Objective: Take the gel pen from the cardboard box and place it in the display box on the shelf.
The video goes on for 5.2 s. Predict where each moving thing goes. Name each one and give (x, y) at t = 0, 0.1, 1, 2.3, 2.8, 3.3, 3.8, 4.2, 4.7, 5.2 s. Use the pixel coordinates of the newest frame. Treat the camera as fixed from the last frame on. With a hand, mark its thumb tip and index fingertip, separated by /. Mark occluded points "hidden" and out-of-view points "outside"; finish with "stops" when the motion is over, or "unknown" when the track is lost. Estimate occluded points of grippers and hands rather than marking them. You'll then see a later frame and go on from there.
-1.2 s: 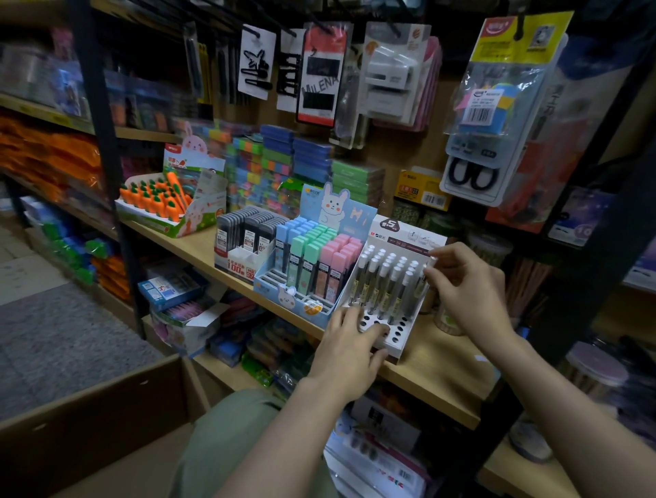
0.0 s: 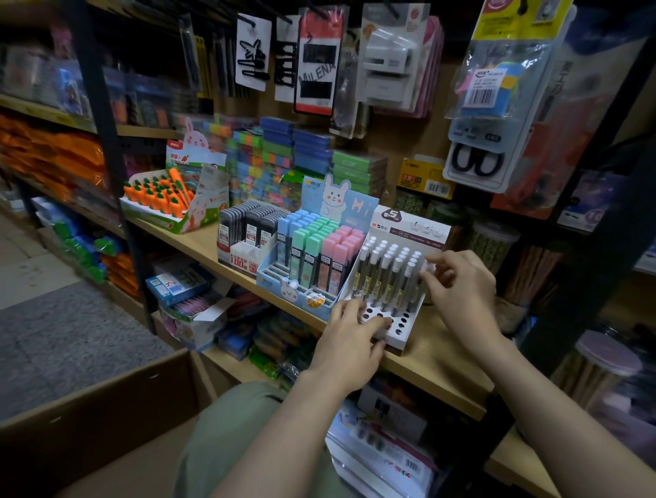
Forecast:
left hand: (384, 334)/(388, 312) (386, 336)/(388, 312) (394, 268)/(398, 233) (270, 224)/(281, 196) (279, 232)/(297, 203) (293, 255)/(315, 214) (305, 250)/(319, 213) (323, 251)/(337, 216) (340, 240)/(349, 211) (325, 250)/(342, 222)
right hand: (422, 270)/(425, 258) (422, 267)/(426, 253) (394, 267)/(395, 237) (314, 194)/(311, 185) (306, 203)/(304, 203) (321, 237)/(319, 219) (330, 229)/(331, 212) (341, 253)/(348, 247) (334, 243)/(345, 226) (348, 263)/(353, 253)

